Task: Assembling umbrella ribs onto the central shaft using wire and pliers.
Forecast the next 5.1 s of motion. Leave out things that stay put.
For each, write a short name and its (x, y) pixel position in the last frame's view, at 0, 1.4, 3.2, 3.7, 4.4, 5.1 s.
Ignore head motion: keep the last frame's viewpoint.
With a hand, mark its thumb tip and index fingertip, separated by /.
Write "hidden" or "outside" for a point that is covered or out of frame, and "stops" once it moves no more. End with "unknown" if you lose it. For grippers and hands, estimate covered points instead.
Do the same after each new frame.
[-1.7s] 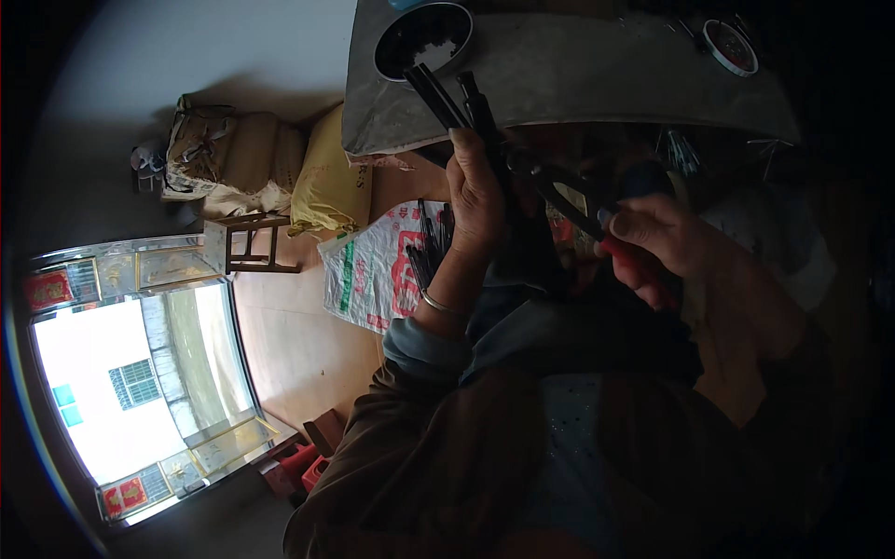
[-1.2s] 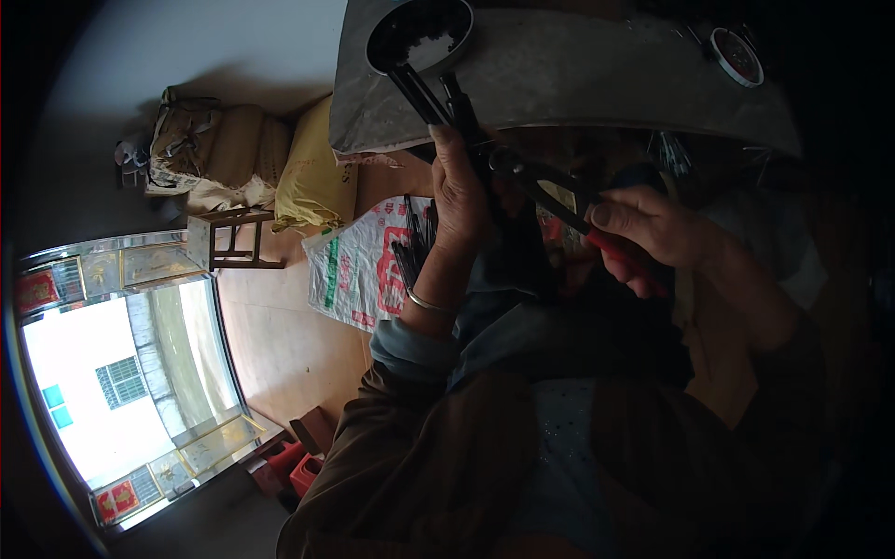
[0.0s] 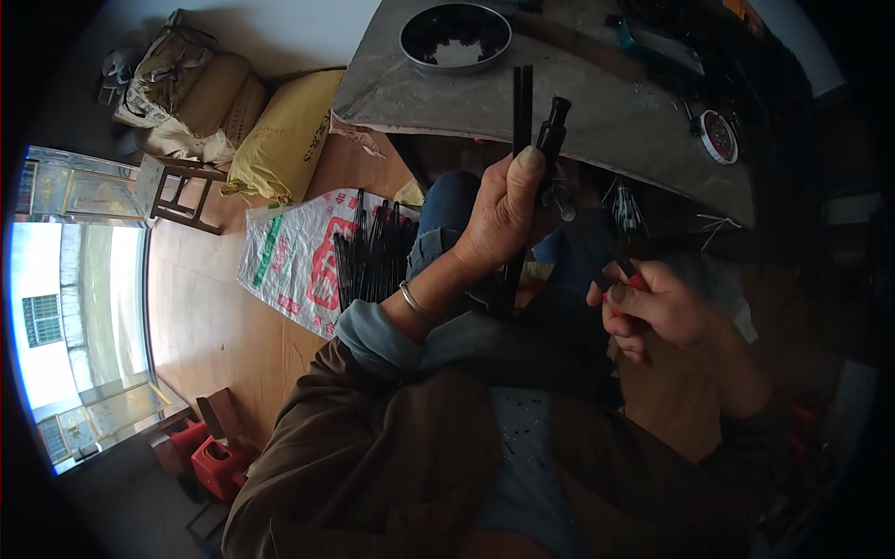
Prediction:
black umbrella ribs and shaft bundle: (529, 182) (537, 185) (533, 184) (539, 184) (537, 190) (553, 198)
red-handled pliers: (604, 259) (633, 236) (642, 247) (593, 270) (594, 248) (613, 277)
left hand: (530, 143)/(557, 187) (540, 130)/(568, 183) (555, 141)/(551, 169) (565, 151)/(561, 169) (537, 149)/(564, 184) (557, 150)/(582, 190)
right hand: (612, 286)/(597, 303) (629, 265)/(647, 277) (635, 262)/(648, 226) (601, 291)/(585, 287) (604, 316)/(599, 290) (628, 326)/(622, 319)

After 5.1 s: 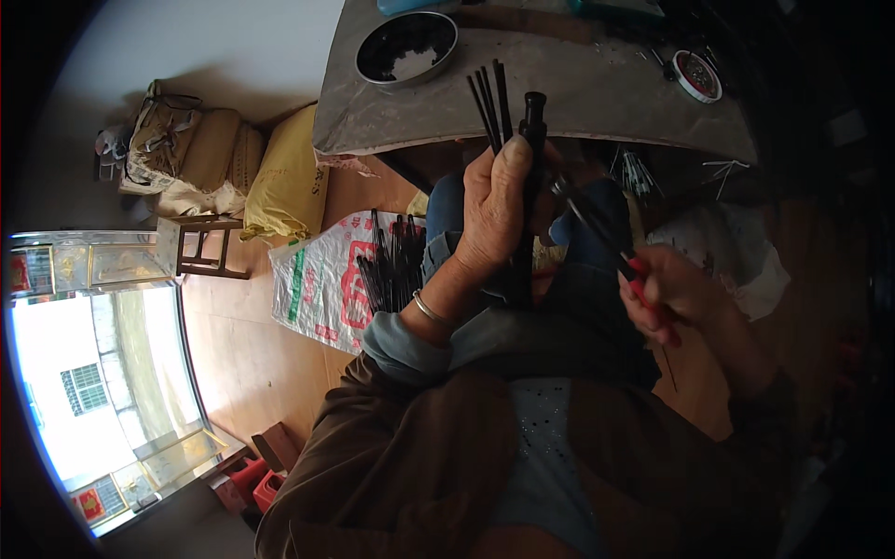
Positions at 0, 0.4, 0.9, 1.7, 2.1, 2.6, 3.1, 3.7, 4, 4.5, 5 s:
black umbrella ribs and shaft bundle: (523, 179) (519, 175) (502, 172) (508, 170) (509, 172) (513, 165) (521, 162) (527, 155) (529, 165) (523, 176) (514, 184)
red-handled pliers: (610, 245) (610, 243) (584, 219) (595, 245) (594, 244) (590, 244) (699, 55) (693, 37) (717, 27) (662, 85) (578, 87)
left hand: (510, 131)/(554, 163) (524, 136)/(547, 161) (501, 125)/(531, 151) (501, 117)/(554, 171) (501, 116)/(554, 173) (505, 112)/(555, 166) (508, 106)/(550, 147) (516, 105)/(555, 144) (521, 115)/(560, 148) (517, 126)/(557, 150) (510, 142)/(539, 161)
right hand: (634, 294)/(629, 287) (643, 255)/(630, 277) (602, 264)/(588, 242) (612, 274)/(580, 279) (603, 275)/(578, 284) (596, 262)/(599, 311) (704, 71)/(711, 66) (697, 54)/(705, 57) (704, 41)/(710, 56) (638, 64)/(636, 92) (528, 97)/(531, 121)

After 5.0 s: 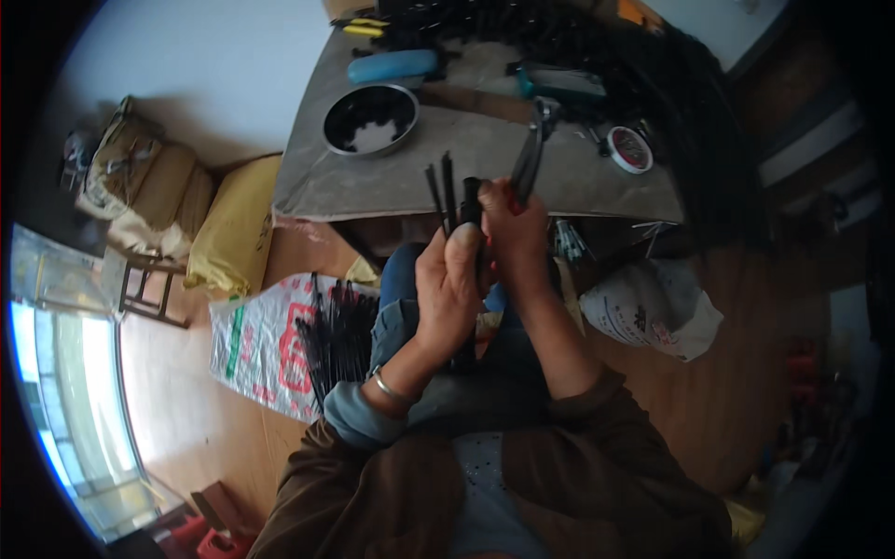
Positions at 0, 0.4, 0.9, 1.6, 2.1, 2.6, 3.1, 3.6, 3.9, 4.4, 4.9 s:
black umbrella ribs and shaft bundle: (466, 259) (455, 256) (444, 247) (449, 244) (448, 244) (452, 250) (454, 246) (464, 247) (457, 250) (466, 247) (475, 247)
red-handled pliers: (526, 170) (499, 181) (508, 203) (512, 201) (512, 202) (514, 199) (539, 295) (551, 318) (545, 279) (569, 300) (567, 308)
left hand: (465, 222)/(488, 238) (445, 222)/(481, 223) (430, 200)/(469, 196) (438, 199)/(481, 201) (438, 200)/(481, 201) (441, 201)/(497, 213) (451, 192)/(495, 238) (464, 200)/(503, 248) (452, 200)/(493, 243) (462, 192)/(502, 240) (475, 196)/(506, 234)
right hand: (481, 179)/(482, 201) (477, 195)/(475, 200) (476, 220)/(465, 235) (478, 217)/(468, 229) (478, 219)/(468, 225) (476, 222)/(481, 221) (533, 319)/(524, 317) (541, 325)/(524, 332) (543, 306)/(537, 300) (559, 318)/(545, 316) (548, 321)/(539, 313)

